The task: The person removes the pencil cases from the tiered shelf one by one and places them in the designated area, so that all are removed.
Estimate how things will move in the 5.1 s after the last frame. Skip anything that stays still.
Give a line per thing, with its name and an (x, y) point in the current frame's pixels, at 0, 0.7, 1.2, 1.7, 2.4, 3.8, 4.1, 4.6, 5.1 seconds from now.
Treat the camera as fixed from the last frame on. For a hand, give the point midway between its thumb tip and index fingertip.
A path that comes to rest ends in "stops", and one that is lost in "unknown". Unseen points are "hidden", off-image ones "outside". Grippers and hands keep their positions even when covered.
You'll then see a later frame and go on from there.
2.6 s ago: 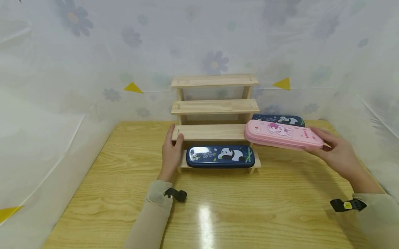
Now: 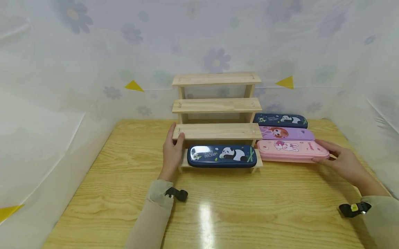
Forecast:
right hand: (316, 148) (313, 151) (312, 152) (311, 152) (313, 147) (294, 144) (289, 144) (284, 143) (274, 145)

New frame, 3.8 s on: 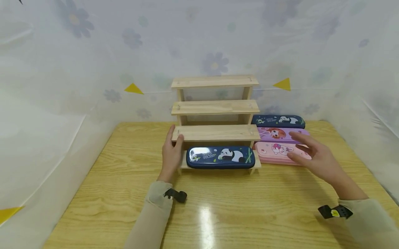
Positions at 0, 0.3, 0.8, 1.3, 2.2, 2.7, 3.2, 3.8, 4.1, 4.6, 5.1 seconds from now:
right hand: (291, 145) (287, 145) (281, 144) (271, 146) (254, 151) (247, 154) (242, 156) (238, 158) (237, 158) (238, 157) (247, 158)

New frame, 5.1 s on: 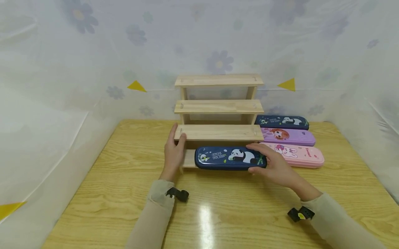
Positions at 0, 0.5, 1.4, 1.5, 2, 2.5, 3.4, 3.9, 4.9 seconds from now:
navy panda pencil case: (231, 158) (239, 161) (263, 164) (265, 165) (274, 165) (284, 165) (297, 171) (306, 174) (306, 176)
right hand: (250, 158) (258, 161) (284, 165) (287, 165) (297, 167) (306, 167) (320, 173) (329, 175) (327, 177)

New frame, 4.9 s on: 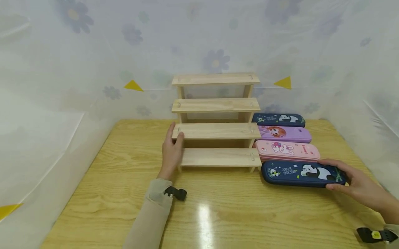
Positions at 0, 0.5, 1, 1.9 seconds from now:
right hand: (323, 173) (318, 173) (315, 175) (316, 170)

